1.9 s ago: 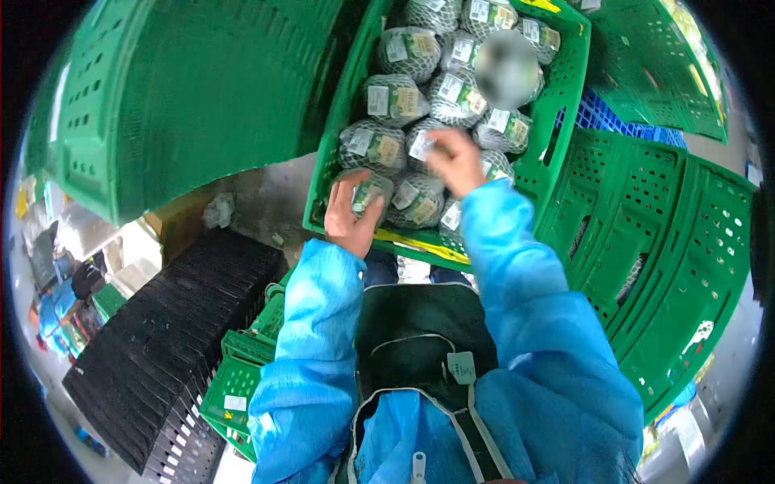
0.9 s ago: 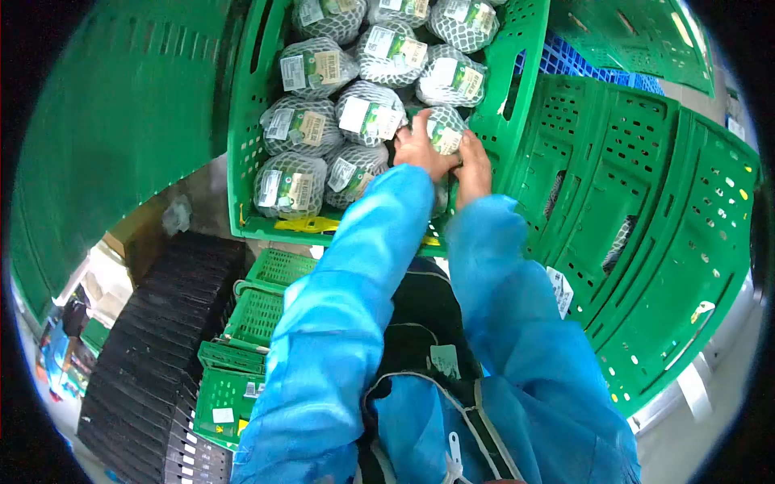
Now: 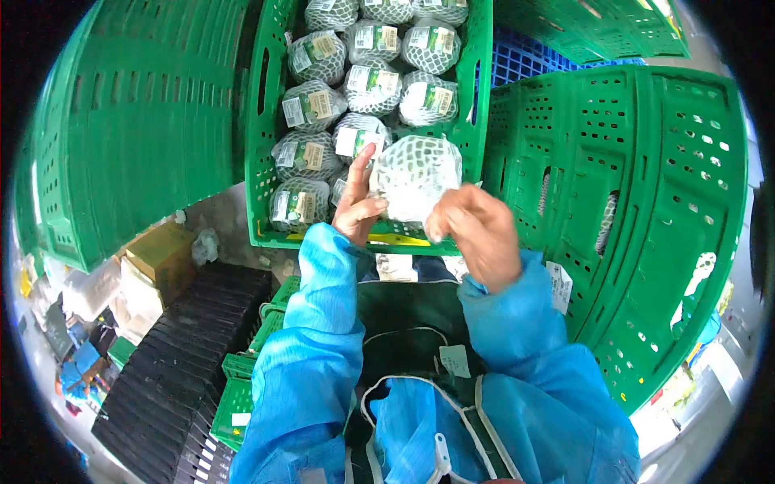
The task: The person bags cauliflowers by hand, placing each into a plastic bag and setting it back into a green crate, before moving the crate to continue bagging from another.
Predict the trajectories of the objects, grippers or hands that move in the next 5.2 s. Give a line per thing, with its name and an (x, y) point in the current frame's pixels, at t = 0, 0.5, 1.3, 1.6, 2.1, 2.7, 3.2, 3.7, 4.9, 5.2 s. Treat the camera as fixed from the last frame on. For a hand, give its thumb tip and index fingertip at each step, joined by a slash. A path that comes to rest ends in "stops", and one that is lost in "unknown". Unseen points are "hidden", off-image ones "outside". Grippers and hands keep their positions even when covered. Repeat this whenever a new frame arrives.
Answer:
cauliflower in white foam net: (417, 177) (391, 177) (404, 169) (406, 164) (392, 157) (418, 154) stops
cauliflower in white foam net: (415, 206) (415, 206) (415, 206) (415, 206) (412, 204) (409, 202) (410, 201) (392, 197) (391, 203) (421, 191)
clear plastic bag with label: hidden (379, 166) (394, 155) (389, 153) (311, 244) hidden hidden hidden hidden hidden
clear plastic bag with label: hidden hidden hidden hidden hidden hidden hidden (388, 197) (396, 208) (405, 222)
left hand: (383, 210)/(378, 149) (349, 136)/(375, 161) (391, 177)/(373, 178) (368, 171)/(357, 155) (213, 244)/(231, 236) (332, 306)/(321, 282) (381, 237)/(377, 216) (403, 220)/(396, 216) (380, 222)/(348, 188) (381, 206)/(374, 187)
right hand: (457, 194)/(450, 201) (468, 157)/(464, 121) (414, 152)/(418, 157) (426, 133)/(422, 128) (432, 227)/(415, 209) (429, 197)/(429, 176) (428, 187)/(434, 183) (427, 190)/(428, 195) (432, 176)/(433, 185) (417, 235)/(428, 244)

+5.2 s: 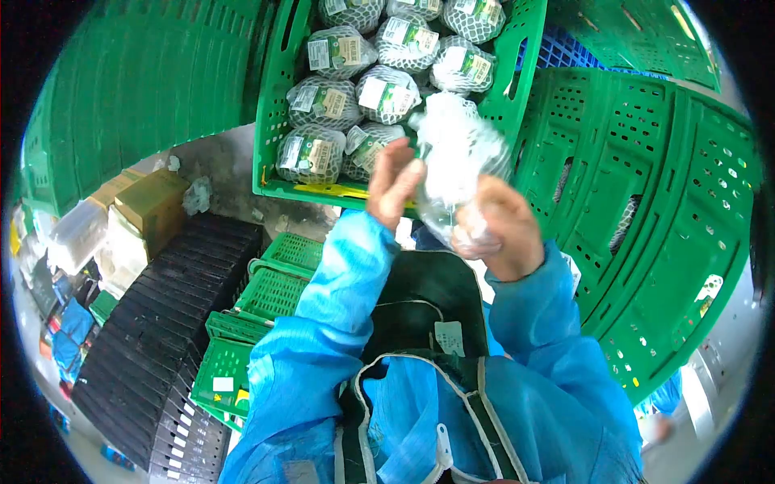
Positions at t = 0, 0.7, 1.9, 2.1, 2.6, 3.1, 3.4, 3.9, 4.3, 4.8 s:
cauliflower in white foam net: (458, 155) (455, 147) (367, 58) stops
cauliflower in white foam net: (368, 150) (368, 150) (368, 150) (368, 150) (374, 151) (389, 146) (419, 141) (403, 211) (402, 208) (420, 175)
clear plastic bag with label: (460, 181) (509, 183) (466, 270) (438, 242) hidden hidden hidden hidden hidden hidden
left hand: (414, 164)/(405, 143) (411, 135)/(434, 124) (438, 183)/(430, 173) (421, 212)/(418, 194) (361, 188)/(352, 165) (407, 176)/(371, 123) (420, 179)/(385, 113) (398, 231)/(387, 164) (388, 185)/(387, 163) (449, 217)/(392, 132)
right hand: (462, 200)/(471, 211) (542, 194)/(539, 193) (507, 295)/(511, 290) (510, 237)/(510, 227) (389, 142)/(402, 134) (408, 147)/(408, 143) (440, 148)/(441, 141) (414, 211)/(404, 192) (416, 207)/(409, 197) (448, 173)/(450, 169)

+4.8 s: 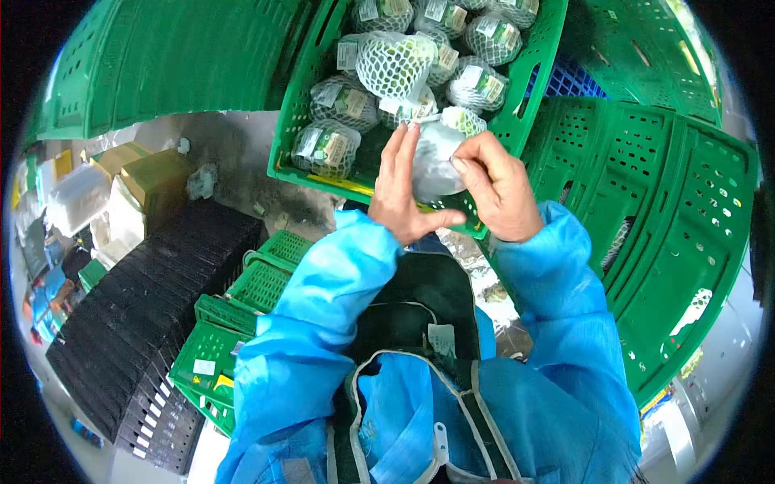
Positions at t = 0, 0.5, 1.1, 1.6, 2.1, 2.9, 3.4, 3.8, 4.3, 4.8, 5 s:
cauliflower in white foam net: (436, 163) (443, 177) (450, 183) (398, 148) (424, 164) (399, 142) stops
cauliflower in white foam net: (477, 86) (477, 86) (477, 86) (477, 86) (477, 86) (476, 84) (474, 86) (489, 121) (432, 141) (390, 173) (390, 169)
clear plastic bag with label: (438, 161) (450, 170) (450, 178) (409, 157) (416, 208) (396, 265) hidden hidden hidden hidden hidden
left hand: (455, 213)/(412, 128) (434, 161)/(431, 157) (430, 181)/(426, 174) (440, 192)/(434, 188) (409, 231)/(392, 220) (368, 282)/(365, 272) (381, 215)/(381, 190) (448, 129)/(429, 88) (418, 140)/(391, 109) (368, 181)/(347, 178) (359, 185)/(333, 178)
right hand: (461, 165)/(463, 163) (482, 132)/(481, 133) (476, 158)/(476, 157) (481, 166)/(484, 141) (461, 201)/(462, 196) (476, 99)/(486, 79) (479, 75)/(475, 68) (533, 93)/(525, 85) (456, 163)/(461, 111) (420, 203)/(417, 191) (445, 193)/(447, 191)

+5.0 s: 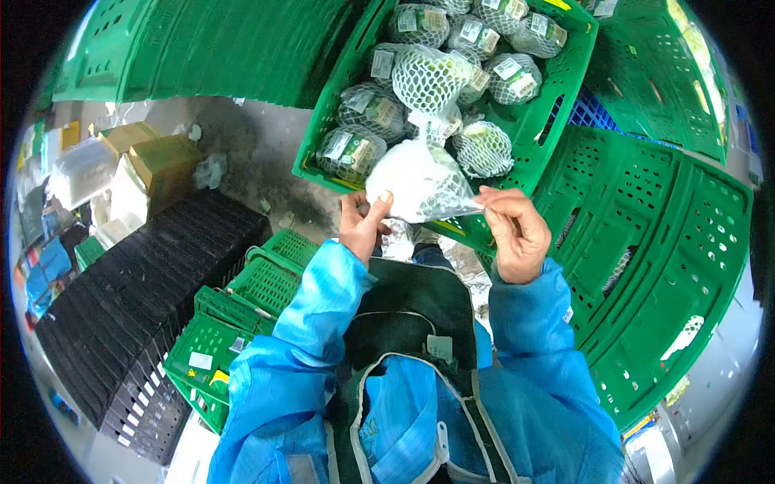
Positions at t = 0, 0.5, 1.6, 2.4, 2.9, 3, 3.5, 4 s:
cauliflower in white foam net: (419, 181) (478, 195) (423, 199) (367, 140) (408, 145) (413, 148) (459, 198) (459, 198)
cauliflower in white foam net: (513, 80) (513, 80) (513, 80) (513, 80) (513, 80) (513, 80) (509, 76) (507, 97)
clear plastic bag with label: (436, 188) (484, 189) (429, 206) (433, 183) (476, 321) (476, 299) hidden hidden
left hand: (391, 195)/(363, 184) (454, 179)/(449, 182) (353, 206)/(348, 198) (471, 235)/(460, 232) (382, 182)/(372, 141) (397, 167)/(386, 121) (404, 210)/(404, 184) (474, 122)/(465, 119)
right hand: (480, 212)/(483, 211) (534, 179)/(530, 182) (513, 190)/(510, 199) (420, 202)/(426, 166) (482, 337)/(490, 309) (489, 297)/(494, 273) (500, 77)/(527, 53) (504, 90)/(523, 88)

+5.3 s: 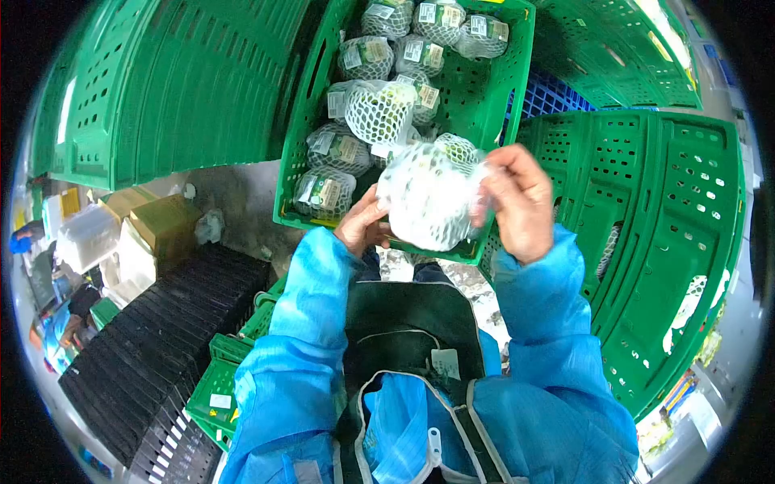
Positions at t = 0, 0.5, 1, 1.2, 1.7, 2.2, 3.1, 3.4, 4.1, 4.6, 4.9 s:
cauliflower in white foam net: (380, 111) (380, 111) (380, 111) (380, 111) (379, 112) (383, 104) (389, 77) stops
cauliflower in white foam net: (430, 196) (458, 173) (412, 169) (366, 178) (371, 189) stops
cauliflower in white foam net: (396, 149) (396, 149) (396, 149) (396, 149) (396, 149) (396, 149) (407, 144) (411, 146) (401, 147) (355, 216) (306, 320)
clear plastic bag with label: (446, 194) (484, 187) (419, 133) (321, 248) (342, 215) (342, 215) hidden hidden hidden hidden hidden
left hand: (386, 201)/(393, 177) (458, 224)/(432, 168) (377, 128)/(389, 135) (261, 246)/(274, 232) (349, 259)/(330, 230) (354, 321)/(355, 298) (409, 166)/(389, 123) (400, 153)/(392, 126) (387, 144)/(369, 121) (317, 217)/(327, 151) (241, 319)/(273, 278)
right hand: (488, 171)/(486, 172) (523, 158)/(518, 168) (441, 187)/(447, 160) (456, 160)/(456, 151) (397, 154)/(415, 132) (405, 138)/(413, 131) (419, 152)/(413, 141) (433, 145)/(433, 131) (432, 137)/(438, 137) (411, 174)/(392, 151) (371, 292)/(359, 282)

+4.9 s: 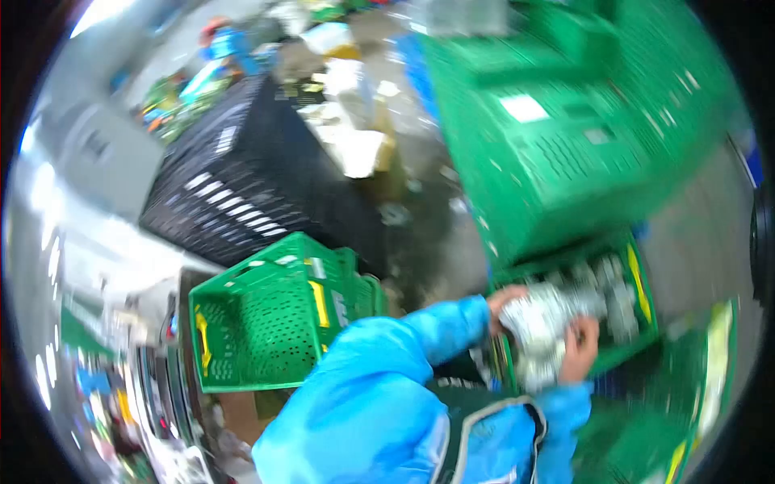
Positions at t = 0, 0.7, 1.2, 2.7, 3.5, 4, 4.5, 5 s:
cauliflower in white foam net: (540, 319) (544, 354) (568, 333) (554, 326) (553, 324) (555, 340) (570, 330) (549, 341)
clear plastic bag with label: hidden (561, 359) (580, 331) (577, 325) (578, 321) (575, 325) (591, 313) (541, 345)
left hand: (523, 292)/(539, 300) (540, 309)/(546, 315) (566, 341)/(575, 315) (588, 329)/(585, 332) (583, 336)/(581, 337) (561, 323)/(573, 312) (602, 295)/(600, 295) (530, 351)/(533, 354)
right hand: (570, 332)/(573, 326) (620, 338)/(610, 346) (615, 324)/(605, 330) (564, 342)/(571, 343) (569, 341)/(584, 337) (585, 331)/(583, 333) (593, 332)/(592, 334) (595, 322)/(604, 321)

